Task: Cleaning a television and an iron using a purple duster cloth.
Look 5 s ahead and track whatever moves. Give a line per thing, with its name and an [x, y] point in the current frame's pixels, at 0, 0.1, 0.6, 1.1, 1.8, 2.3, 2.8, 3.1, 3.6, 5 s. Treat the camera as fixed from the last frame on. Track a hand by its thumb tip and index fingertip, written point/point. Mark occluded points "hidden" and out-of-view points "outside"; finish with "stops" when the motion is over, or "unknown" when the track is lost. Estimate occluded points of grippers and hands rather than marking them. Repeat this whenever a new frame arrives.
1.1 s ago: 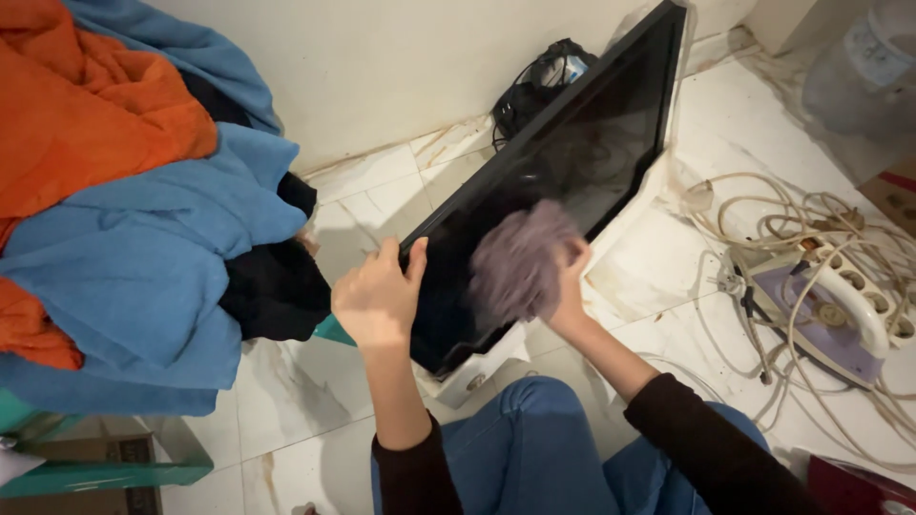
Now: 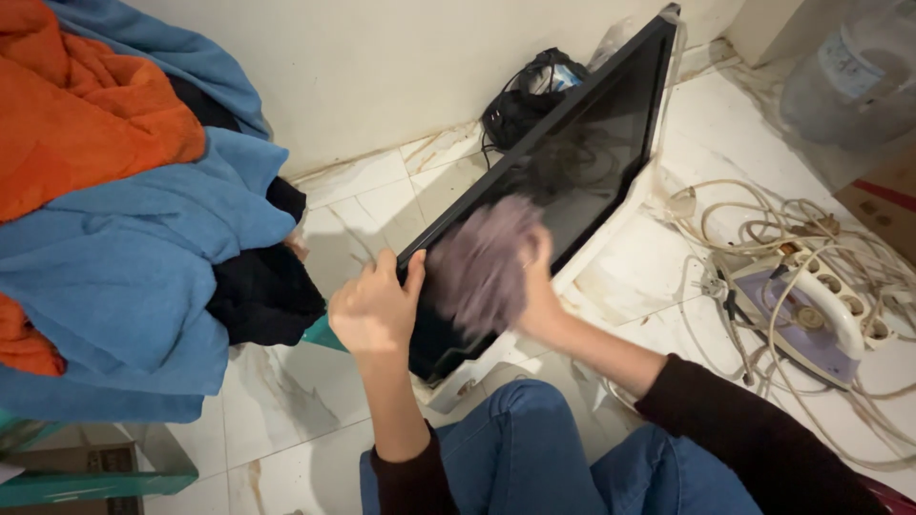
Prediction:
black flat-screen television: [550, 197] [547, 198] [542, 200] [545, 203] [617, 162] [624, 190] [584, 346] [607, 347] [621, 381] [588, 394]
purple ruffled duster cloth: [484, 266] [464, 304] [534, 270] [463, 358] [544, 236] [570, 203] [638, 277] [659, 382] [640, 447] [772, 333]
left hand: [419, 250]/[388, 282] [419, 249]/[387, 283] [419, 251]/[390, 284] [424, 252]/[393, 286] [473, 305]/[438, 333] [494, 349]/[448, 362] [514, 435]/[492, 420] [519, 500]/[512, 482] outside [425, 460]/[393, 438]
right hand: [494, 273]/[519, 226] [474, 322]/[471, 281] [535, 280]/[554, 248] [472, 370]/[464, 332] [549, 264]/[579, 201] [575, 215]/[588, 154] [646, 296]/[669, 244] [671, 399]/[702, 345] [666, 466]/[681, 414] [796, 339]/[780, 339]

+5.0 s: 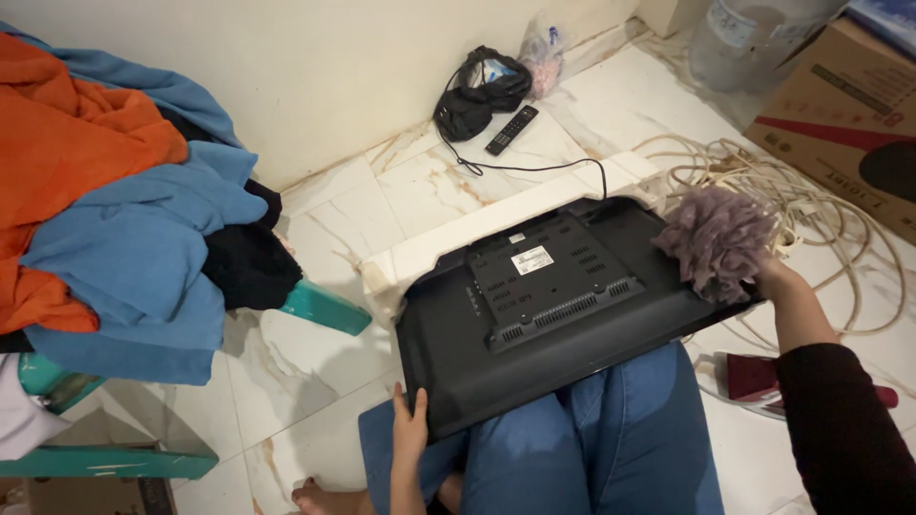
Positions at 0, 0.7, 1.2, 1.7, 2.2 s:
black flat-screen television: [558, 315] [550, 315] [551, 321] [562, 357] [572, 426]
purple ruffled duster cloth: [714, 240] [719, 233] [722, 238] [761, 301] [834, 441]
left hand: [423, 386]/[395, 377] [406, 378]/[400, 379] [404, 388]/[403, 389] [399, 415]/[393, 415] [386, 476]/[382, 458]
right hand: [734, 240]/[723, 245] [722, 242]/[707, 248] [715, 258]/[736, 254] [753, 311]/[775, 302] [824, 438]/[846, 430]

